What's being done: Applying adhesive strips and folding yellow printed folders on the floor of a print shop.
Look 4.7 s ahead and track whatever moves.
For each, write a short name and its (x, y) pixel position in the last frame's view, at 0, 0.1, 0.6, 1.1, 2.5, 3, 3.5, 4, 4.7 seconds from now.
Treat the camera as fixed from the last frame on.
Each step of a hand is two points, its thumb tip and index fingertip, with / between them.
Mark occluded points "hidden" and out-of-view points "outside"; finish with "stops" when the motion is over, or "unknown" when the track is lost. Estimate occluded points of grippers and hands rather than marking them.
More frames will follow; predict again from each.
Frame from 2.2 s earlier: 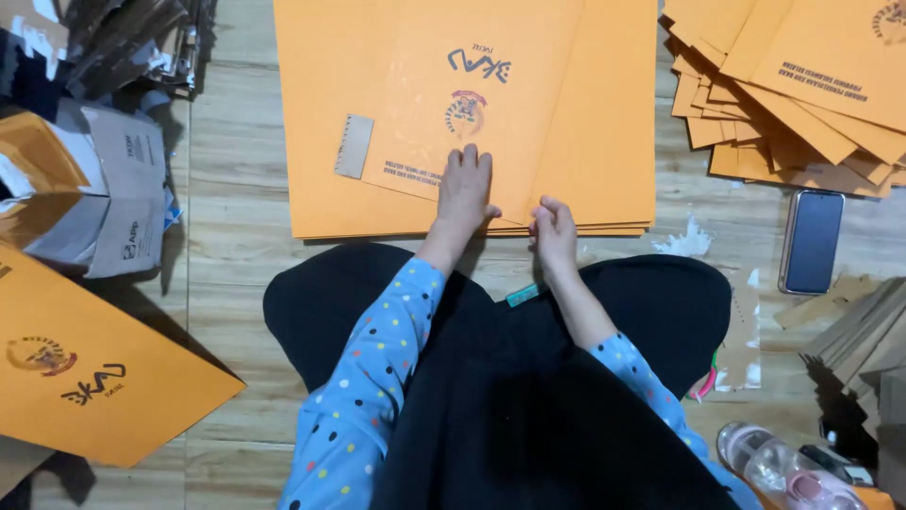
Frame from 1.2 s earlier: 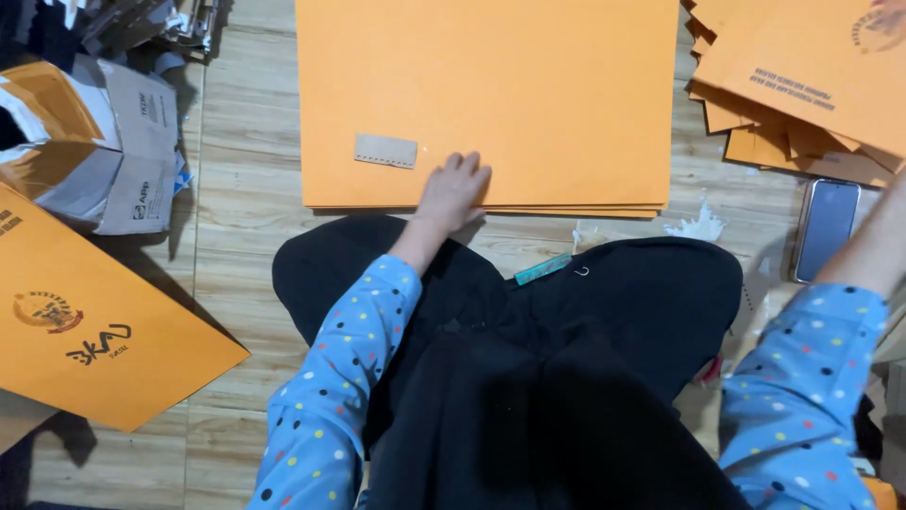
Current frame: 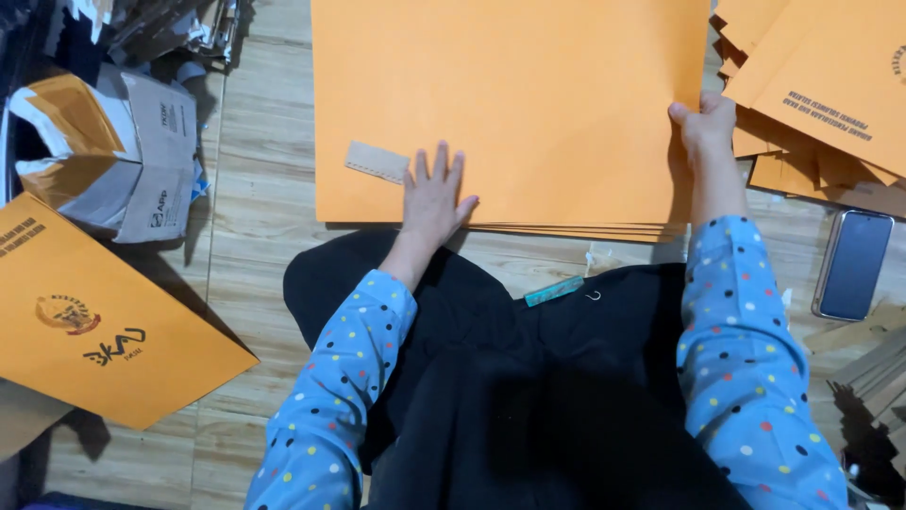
yellow printed folder sheet: (507, 92) (512, 91) (635, 73) (620, 51) (554, 107) (562, 114) stops
small perforated cardboard strip: (377, 162) (363, 156) (309, 103) (309, 103) (309, 103) (309, 103) (309, 103) (314, 90) (462, 173)
left hand: (475, 198)/(458, 154) (460, 191)/(434, 148) (403, 100)/(342, 58) (388, 94)/(372, 67) (504, 150)/(483, 142) (492, 151)/(482, 135) (416, 131)/(419, 119) (312, 100)/(296, 65) (459, 171)/(456, 143)
right hand: (672, 108)/(676, 96) (683, 101)/(684, 83) outside (797, 128)/(826, 132) (496, 191)/(501, 173) (577, 144)/(633, 95) (579, 140)/(641, 98) stops

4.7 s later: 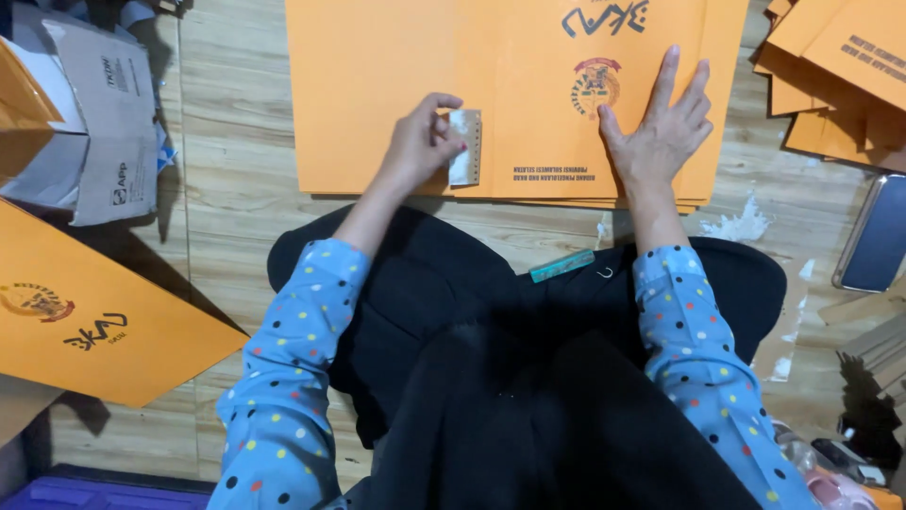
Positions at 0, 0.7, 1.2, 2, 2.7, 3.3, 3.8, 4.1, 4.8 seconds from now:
small perforated cardboard strip: (464, 147) (472, 169) (463, 143) (464, 130) (477, 161) (481, 175) (471, 171) stops
left hand: (460, 143)/(456, 110) (472, 207)/(477, 132) (465, 143)/(456, 122) (454, 128)/(448, 89) (464, 170)/(450, 171) (469, 215)/(493, 134) (471, 210)/(479, 138) (476, 210)/(480, 134) (469, 206)/(461, 131)

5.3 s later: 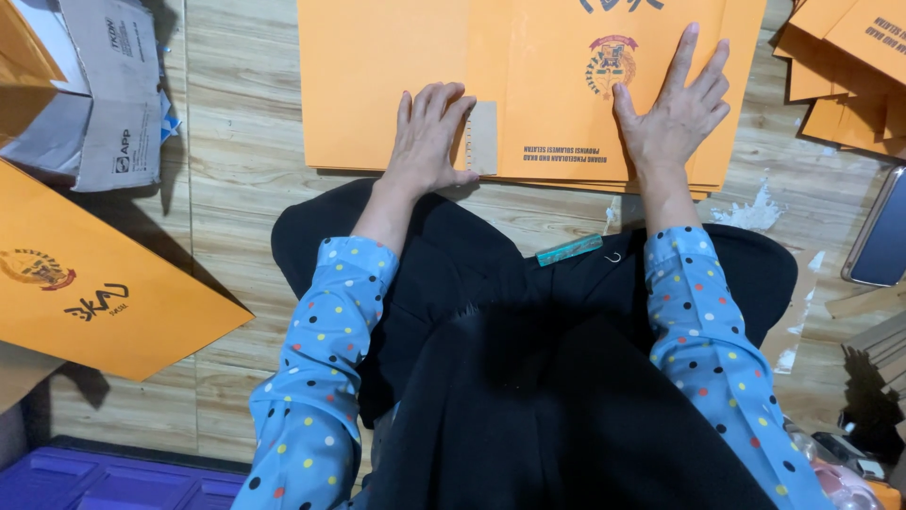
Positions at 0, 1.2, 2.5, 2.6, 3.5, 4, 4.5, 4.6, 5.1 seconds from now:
left hand: (476, 181)/(470, 102) (473, 181)/(472, 104) (470, 169)/(494, 116) (468, 161)/(495, 117) (473, 175)/(495, 122) (469, 170)/(491, 126) (477, 155)/(485, 144) (477, 158)/(485, 148) (481, 154)/(486, 153)
right hand: (615, 79)/(696, 29) (614, 79)/(696, 30) (607, 75)/(691, 26) (608, 75)/(691, 26) (606, 90)/(693, 27) (600, 92)/(687, 35) stops

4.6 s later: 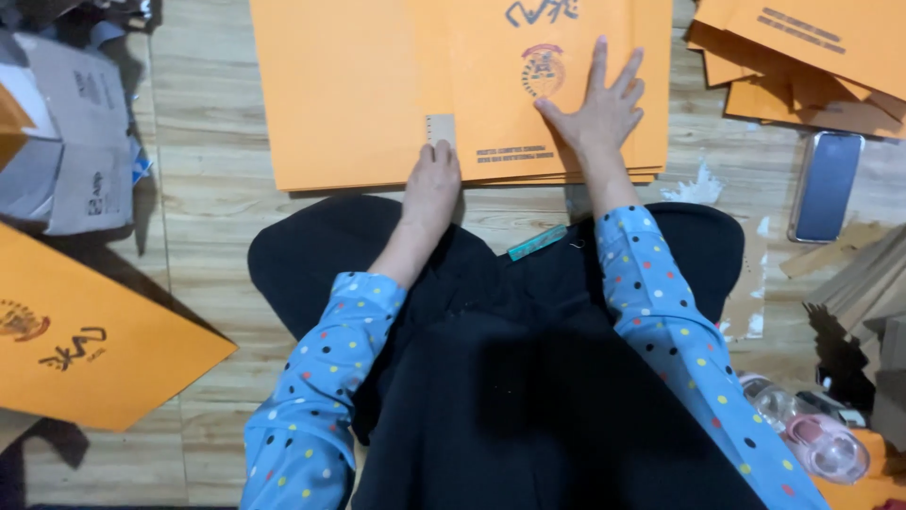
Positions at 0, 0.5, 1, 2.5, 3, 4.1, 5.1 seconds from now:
left hand: (439, 168)/(446, 159) (442, 165)/(447, 163) (440, 185)/(435, 119) (440, 169)/(446, 168) (446, 172)/(449, 167) (436, 168)/(447, 170) (456, 180)/(446, 165)

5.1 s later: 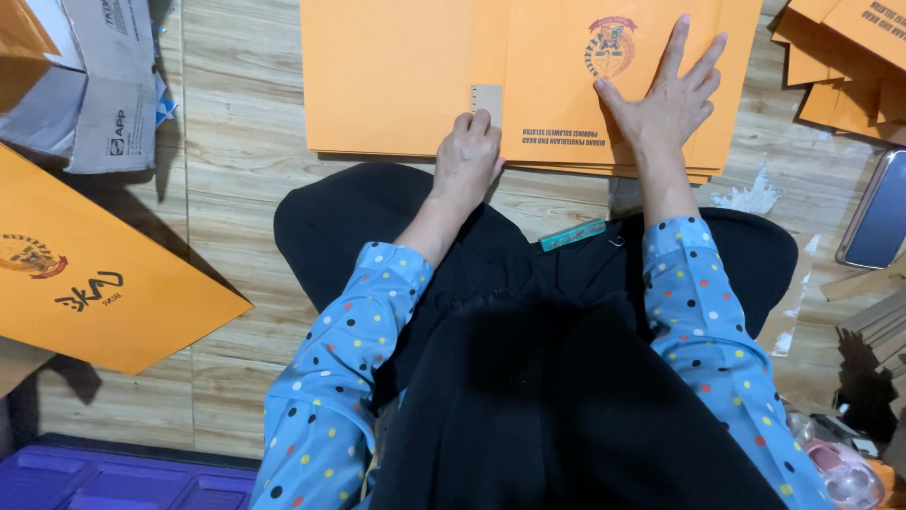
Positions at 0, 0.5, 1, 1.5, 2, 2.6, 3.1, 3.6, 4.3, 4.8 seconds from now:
left hand: (496, 158)/(489, 141) (493, 154)/(489, 143) (470, 149)/(470, 147) (484, 137)/(485, 136) (474, 165)/(483, 142) (472, 160)/(484, 139) (473, 160)/(484, 142) (488, 163)/(480, 144) (468, 151)/(488, 141) (493, 149)/(494, 141)

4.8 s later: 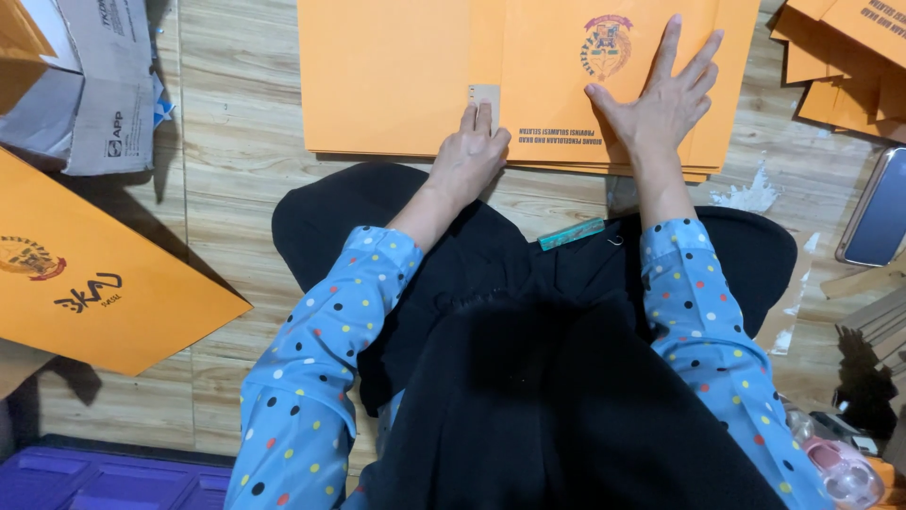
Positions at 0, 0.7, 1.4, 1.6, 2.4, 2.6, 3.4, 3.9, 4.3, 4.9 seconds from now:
yellow printed folder sheet: (593, 41) (593, 41) (603, 7) (602, 8) (596, 9) (596, 7) (584, 13) outside (595, 3) outside
left hand: (491, 148)/(492, 140) (495, 138)/(492, 139) (544, 129)/(537, 101) (577, 119)/(609, 74) (572, 123)/(621, 77) (565, 120)/(620, 76) (583, 117)/(618, 82) (580, 111)/(623, 76) (624, 133)/(671, 111) (562, 135)/(593, 115)
right hand: (590, 87)/(678, 19) (588, 76)/(677, 20) (599, 74)/(674, 25) (612, 71)/(676, 24) (682, 113)/(790, 77) (690, 60)/(812, 12) outside (702, 55)/outside (617, 201)/(647, 173) (565, 238)/(555, 215)

